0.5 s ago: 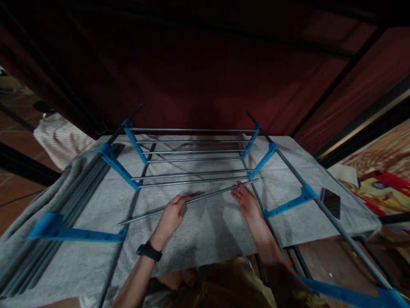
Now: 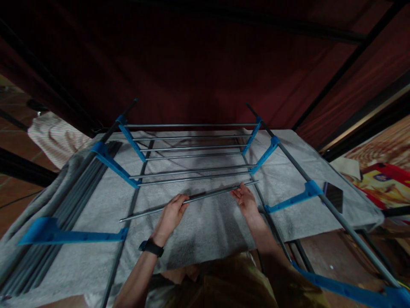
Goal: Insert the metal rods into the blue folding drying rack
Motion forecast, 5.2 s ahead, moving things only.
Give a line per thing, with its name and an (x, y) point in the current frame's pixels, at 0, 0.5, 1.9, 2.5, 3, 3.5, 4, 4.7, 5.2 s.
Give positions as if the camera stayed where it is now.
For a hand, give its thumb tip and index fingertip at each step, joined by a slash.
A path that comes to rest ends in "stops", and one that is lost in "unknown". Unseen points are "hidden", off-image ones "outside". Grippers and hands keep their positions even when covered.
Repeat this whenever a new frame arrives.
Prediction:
left hand: (187, 204)/(191, 202) (189, 207)/(194, 204) (175, 227)/(181, 217) (175, 229)/(182, 218) (165, 216)/(167, 214) (142, 211)/(141, 209) (135, 204)/(124, 201) (133, 207)/(127, 204) (133, 209)/(128, 204)
right hand: (241, 182)/(242, 189) (237, 187)/(236, 190) (240, 190)/(239, 192) (238, 190)/(238, 192) (240, 190)/(239, 192) (247, 187)/(247, 186) (256, 180)/(262, 177) (257, 181)/(262, 181) (257, 183)/(263, 182)

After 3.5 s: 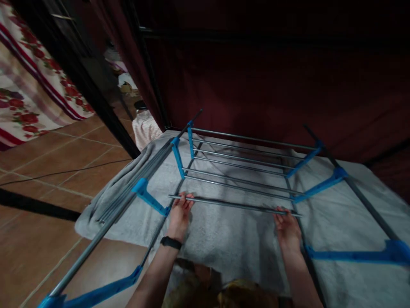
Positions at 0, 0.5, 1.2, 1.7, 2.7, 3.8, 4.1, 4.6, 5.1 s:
grey metal rod: (227, 204) (237, 199) (238, 200) (236, 201) stops
left hand: (185, 197)/(185, 195) (181, 189)/(175, 184) (180, 191)/(177, 187) (179, 193)/(177, 187) (196, 193)/(193, 190) (200, 197)/(199, 192) (204, 195)/(203, 192) (209, 197)/(208, 196) (210, 197)/(209, 195)
right hand: (287, 213)/(286, 212) (302, 209)/(309, 208) (302, 211)/(308, 213) (301, 212)/(310, 215) (275, 214)/(280, 214) (272, 207)/(269, 207) (271, 211)/(272, 211) (274, 214)/(274, 212) (276, 214)/(274, 212)

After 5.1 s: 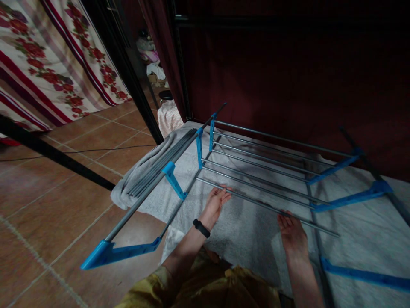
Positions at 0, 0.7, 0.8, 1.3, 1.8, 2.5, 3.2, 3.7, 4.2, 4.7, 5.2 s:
grey metal rod: (253, 200) (247, 193) (247, 191) (242, 187) (228, 176) (228, 163) (267, 170) (269, 181) (295, 154) (234, 183) (245, 188)
left hand: (227, 189)/(225, 188) (237, 186)/(235, 183) (239, 186)/(236, 184) (248, 190)/(245, 186) (243, 181)/(238, 178) (249, 188)/(245, 182) (244, 195)/(246, 190) (247, 203)/(248, 200) (248, 194)/(248, 189) (244, 183)/(239, 177) (246, 185)/(238, 183)
right hand: (292, 217)/(289, 215) (288, 212)/(287, 211) (287, 212)/(287, 211) (278, 208)/(279, 211) (277, 210)/(279, 214) (256, 214)/(254, 217) (285, 204)/(281, 201) (266, 193)/(265, 187) (281, 186)/(277, 177) (261, 203)/(252, 193) unknown

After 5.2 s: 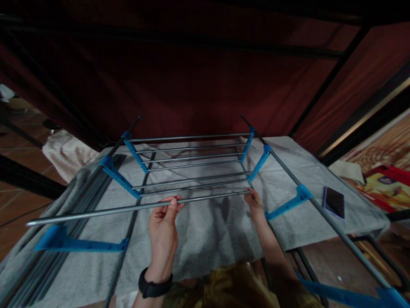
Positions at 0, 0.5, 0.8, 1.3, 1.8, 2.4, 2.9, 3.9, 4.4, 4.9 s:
grey metal rod: (179, 202) (183, 200) (194, 201) (197, 204) (196, 205) (194, 206) (196, 208) (196, 209) stops
left hand: (177, 199)/(173, 200) (191, 196)/(185, 197) (191, 199)/(188, 202) (187, 205)/(185, 209) (179, 210)/(176, 213) (178, 208)/(175, 216) (177, 212)/(177, 212) (178, 213)/(179, 213) stops

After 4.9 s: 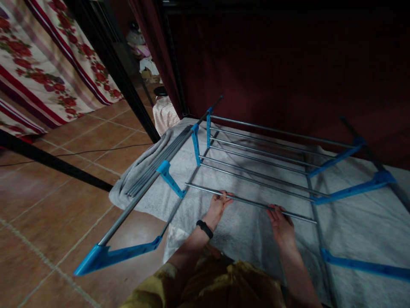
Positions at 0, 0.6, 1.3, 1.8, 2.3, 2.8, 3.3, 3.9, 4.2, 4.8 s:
grey metal rod: (242, 200) (243, 200) (243, 201) (248, 199) (247, 198) (246, 193) (250, 190) stops
left hand: (227, 193)/(225, 193) (228, 191)/(226, 194) (226, 190)/(225, 194) (206, 181)/(209, 181) (200, 177)/(190, 173) (199, 178)/(196, 176) (212, 178)/(210, 179) (217, 182)/(216, 180) (219, 183)/(218, 182) (225, 182)/(223, 180)
right hand: (277, 209)/(279, 210) (277, 211)/(280, 209) (276, 211)/(280, 209) (286, 213)/(288, 212) unknown

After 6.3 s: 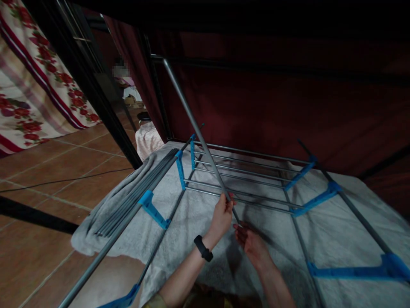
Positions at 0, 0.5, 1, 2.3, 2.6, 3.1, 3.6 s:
grey metal rod: (213, 163) (229, 166) (239, 184) (237, 183) (225, 196) (227, 198) (227, 201)
left hand: (232, 202)/(233, 198) (224, 197)/(225, 191) (222, 204)/(222, 202) (224, 196)/(221, 192) (221, 194)/(217, 186) (226, 197)/(222, 194) (220, 200)/(215, 197)
right hand: (242, 228)/(242, 224) (253, 224)/(252, 220) (261, 216)/(261, 212) (245, 198)/(244, 194) (247, 206)/(242, 201) (258, 207)/(257, 202) (272, 211)/(274, 205)

